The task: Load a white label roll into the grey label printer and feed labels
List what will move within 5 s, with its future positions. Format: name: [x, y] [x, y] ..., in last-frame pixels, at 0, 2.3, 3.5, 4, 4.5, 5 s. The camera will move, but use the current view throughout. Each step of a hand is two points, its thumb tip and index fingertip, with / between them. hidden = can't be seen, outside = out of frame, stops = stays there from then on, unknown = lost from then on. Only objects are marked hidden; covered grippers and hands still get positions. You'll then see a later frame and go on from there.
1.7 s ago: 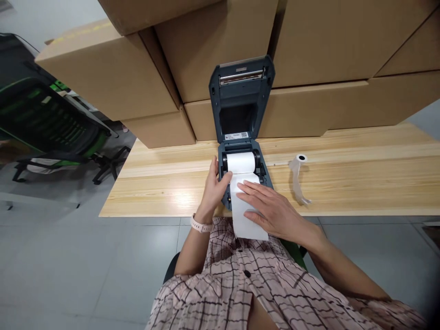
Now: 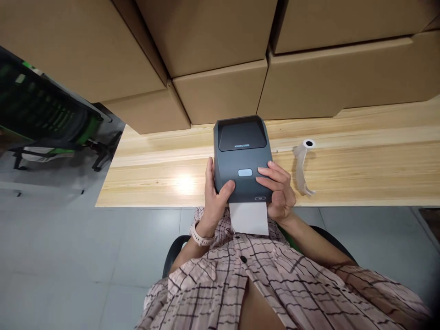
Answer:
grey label printer with hinged lid: [243, 160] [242, 141] [240, 127] stops
large white label roll: hidden [238, 154] [237, 152] [304, 133] [282, 138] [280, 140]
left hand: [233, 177]/[211, 155] [214, 152]/[208, 133] [218, 161]/[218, 150] stops
right hand: [277, 193]/[256, 179] [287, 130]/[295, 68] [232, 166]/[226, 144] [297, 154]/[272, 105] [280, 146]/[275, 125] [319, 138]/[308, 116]

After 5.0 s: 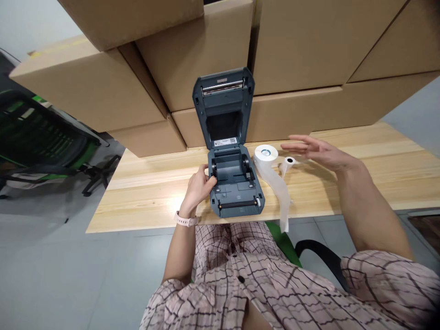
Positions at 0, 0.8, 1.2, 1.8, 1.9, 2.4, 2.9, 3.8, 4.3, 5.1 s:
grey label printer with hinged lid: [230, 148] [230, 147] [230, 147] [229, 147] [229, 147] [229, 148] [229, 149] [229, 148] [228, 147] [233, 163]
small white paper roll: [288, 164] [229, 178] [230, 181] [228, 179] [228, 180] [229, 179] stops
left hand: [213, 179]/[212, 168] [214, 179]/[214, 168] [214, 178]/[213, 167] [214, 179]/[214, 168] [214, 178]/[213, 168] [217, 175]/[213, 162] [218, 175]/[213, 161] [220, 175]/[213, 162] [221, 174]/[212, 161] [235, 213]/[201, 184]
right hand: [296, 156]/[285, 139] [222, 181]/[211, 171] [225, 192]/[212, 172] [229, 196]/[221, 176] [230, 195]/[221, 177] [232, 198]/[225, 184] [232, 203]/[226, 192] [232, 206]/[226, 200] [232, 211]/[223, 203] unknown

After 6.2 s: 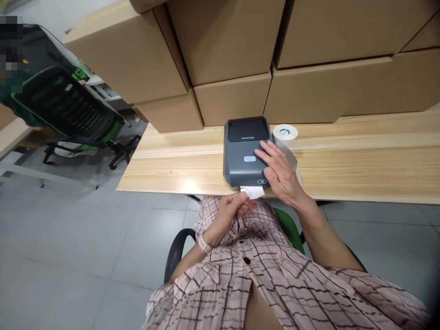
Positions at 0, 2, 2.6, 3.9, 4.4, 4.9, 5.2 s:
grey label printer with hinged lid: [247, 152] [247, 122] stops
large white label roll: [284, 137] [284, 137] [284, 137] [283, 137] [255, 142] [244, 147] [243, 146]
small white paper roll: hidden [246, 150] [246, 152] [313, 157] stops
left hand: [245, 190]/[251, 201] [257, 190]/[257, 203] [232, 152]/[229, 133] [227, 153]/[223, 132] stops
right hand: [264, 170]/[254, 152] [244, 144]/[244, 149] [244, 154]/[244, 157] [283, 146]/[272, 137] [254, 157]/[248, 143] [242, 159]/[241, 147] [239, 157]/[233, 141]

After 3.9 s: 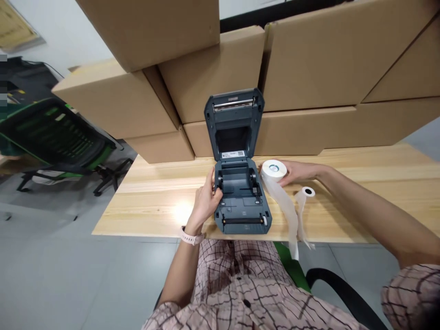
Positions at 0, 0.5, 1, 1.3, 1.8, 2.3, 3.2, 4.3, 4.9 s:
grey label printer with hinged lid: [237, 162] [234, 162] [235, 161] [236, 160] [235, 160] [236, 160] [234, 160] [235, 190] [238, 197]
large white label roll: [274, 173] [246, 182] [236, 184] [234, 182] [236, 180] [237, 181] [236, 179] hidden hidden
left hand: [218, 190]/[213, 166] [219, 187]/[211, 166] [217, 187]/[212, 166] [217, 187]/[214, 166] [219, 187]/[215, 167] [219, 187]/[217, 169] [234, 212]/[213, 188] [235, 232]/[205, 196] [227, 206]/[211, 185]
right hand: [274, 183]/[263, 171] [246, 198]/[239, 180] [234, 196]/[233, 181] [231, 193]/[224, 175] [232, 245]/[227, 215] [230, 240]/[227, 216] [247, 248]/[235, 229] [258, 208]/[242, 188] [257, 216]/[244, 204]

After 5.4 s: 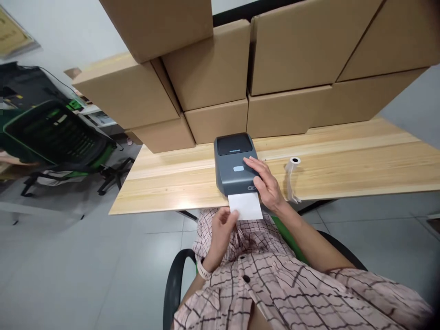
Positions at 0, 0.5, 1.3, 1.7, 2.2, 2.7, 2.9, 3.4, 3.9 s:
grey label printer with hinged lid: [236, 164] [235, 163] [238, 161] [237, 150] [234, 139] stops
large white label roll: hidden hidden hidden [234, 154] [234, 154] [232, 155] [233, 158] [293, 128] [269, 145]
right hand: [254, 177]/[244, 160] [243, 175]/[235, 170] [267, 179]/[259, 160] [271, 137]/[258, 111] [242, 76]/[242, 63] [231, 157]/[227, 146] [233, 168]/[222, 148] [283, 139]/[277, 114] [265, 149]/[264, 135]

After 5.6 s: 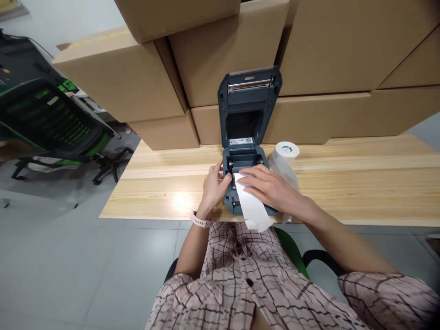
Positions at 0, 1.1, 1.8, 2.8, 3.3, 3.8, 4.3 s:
grey label printer with hinged lid: [246, 147] [246, 146] [247, 145] [250, 177] [251, 178] [250, 177] [255, 174]
left hand: [229, 174]/[225, 160] [235, 173]/[227, 158] [244, 195]/[216, 171] [243, 184]/[219, 163] [253, 218]/[262, 233] [265, 219]/[250, 239] [264, 218]/[263, 232]
right hand: [244, 187]/[237, 184] [255, 205]/[245, 201] [298, 127]/[290, 105] [267, 196]/[252, 181] [269, 198]/[259, 178] [258, 196]/[247, 187] [279, 196]/[283, 151]

